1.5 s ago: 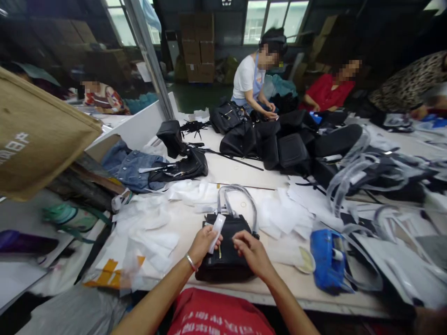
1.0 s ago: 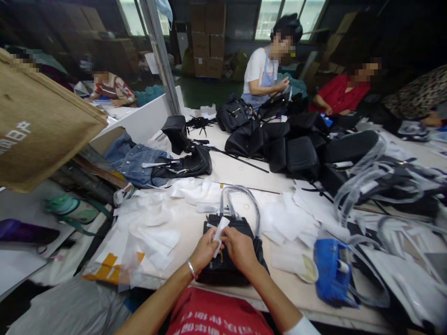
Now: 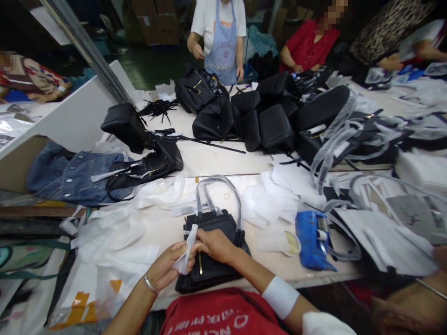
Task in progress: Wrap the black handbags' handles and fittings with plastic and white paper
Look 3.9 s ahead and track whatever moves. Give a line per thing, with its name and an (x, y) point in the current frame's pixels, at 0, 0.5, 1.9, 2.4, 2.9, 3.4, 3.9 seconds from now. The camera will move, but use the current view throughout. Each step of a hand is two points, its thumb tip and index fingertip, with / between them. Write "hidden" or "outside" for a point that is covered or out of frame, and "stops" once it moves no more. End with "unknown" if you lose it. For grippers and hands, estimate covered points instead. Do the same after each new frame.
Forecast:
black handbag with plastic-wrapped handles: (213, 249) (216, 254) (219, 255) (222, 261) (215, 264) (215, 263) (213, 255)
white paper wrap: (187, 248) (196, 241) (192, 248) stops
white paper sheet: (269, 241) (269, 241) (269, 241) (269, 241) (270, 242) (261, 243) (250, 243)
left hand: (191, 245)/(198, 249) (195, 249)/(197, 235) (256, 251)/(253, 241) (258, 245)/(259, 244) (245, 253)/(244, 243) (257, 245)/(260, 242) (257, 236)/(255, 229)
right hand: (194, 248)/(196, 239) (238, 236)/(247, 223) (258, 257)/(256, 243) (348, 264)/(342, 259) (288, 246)/(292, 240) (276, 234)/(271, 232) (264, 234)/(257, 228)

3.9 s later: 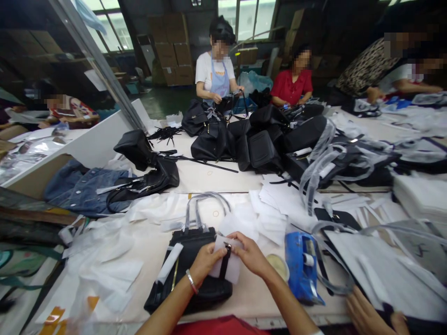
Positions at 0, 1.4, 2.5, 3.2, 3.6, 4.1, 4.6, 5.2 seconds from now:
white paper sheet: (227, 260) (227, 258) (230, 260) (229, 258) (233, 248) (240, 253) (232, 257) (229, 267)
left hand: (227, 249)/(230, 244) (228, 246)/(236, 240) (232, 245)/(236, 254) (232, 248)/(237, 252) (234, 250)/(234, 245) (236, 257)/(242, 256) (243, 258)/(239, 252) (239, 267)/(237, 262)
right hand: (234, 247)/(229, 241) (235, 245)/(236, 244) (235, 243)/(231, 245) (238, 244)/(236, 249) (240, 243)/(240, 251) (246, 246)/(244, 255) (247, 252)/(245, 258) (327, 294)/(324, 302)

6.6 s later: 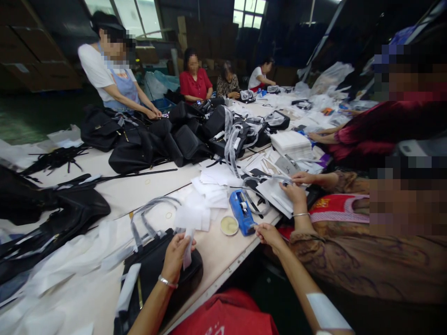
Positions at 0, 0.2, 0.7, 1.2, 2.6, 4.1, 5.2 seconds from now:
white paper sheet: (187, 249) (187, 250) (186, 247) (184, 247) (185, 242) (177, 246) (183, 246)
left hand: (190, 238)/(190, 237) (190, 238)/(190, 238) (188, 237)/(188, 239) (188, 236)/(187, 239) (180, 237)/(191, 240) unknown
right hand: (254, 227)/(258, 231) (255, 228)/(258, 231) (256, 240)/(260, 245) (193, 233)/(190, 235) (189, 225)/(189, 227) (238, 219)/(230, 205) (253, 220)/(256, 225)

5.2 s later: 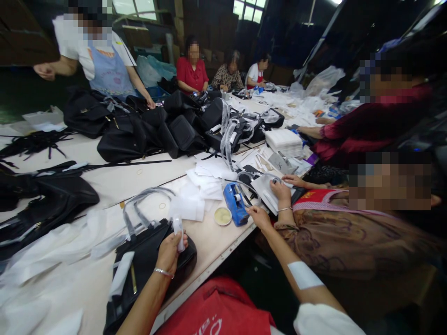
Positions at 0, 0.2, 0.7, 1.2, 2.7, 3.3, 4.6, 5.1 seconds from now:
right hand: (247, 210)/(249, 215) (249, 217)/(252, 222) (246, 221)/(250, 225) (244, 224)/(248, 227) (184, 230)/(181, 233) (188, 236)/(188, 230) (188, 232)/(187, 218) (182, 230)/(183, 230)

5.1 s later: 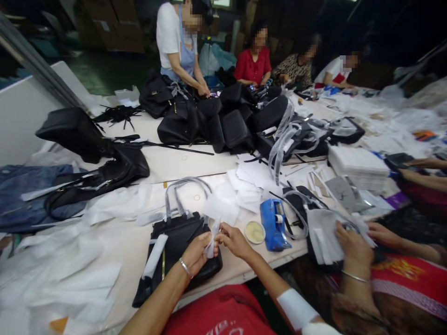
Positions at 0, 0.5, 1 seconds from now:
right hand: (219, 237)/(219, 237) (224, 205)/(224, 192) (234, 196)/(236, 192)

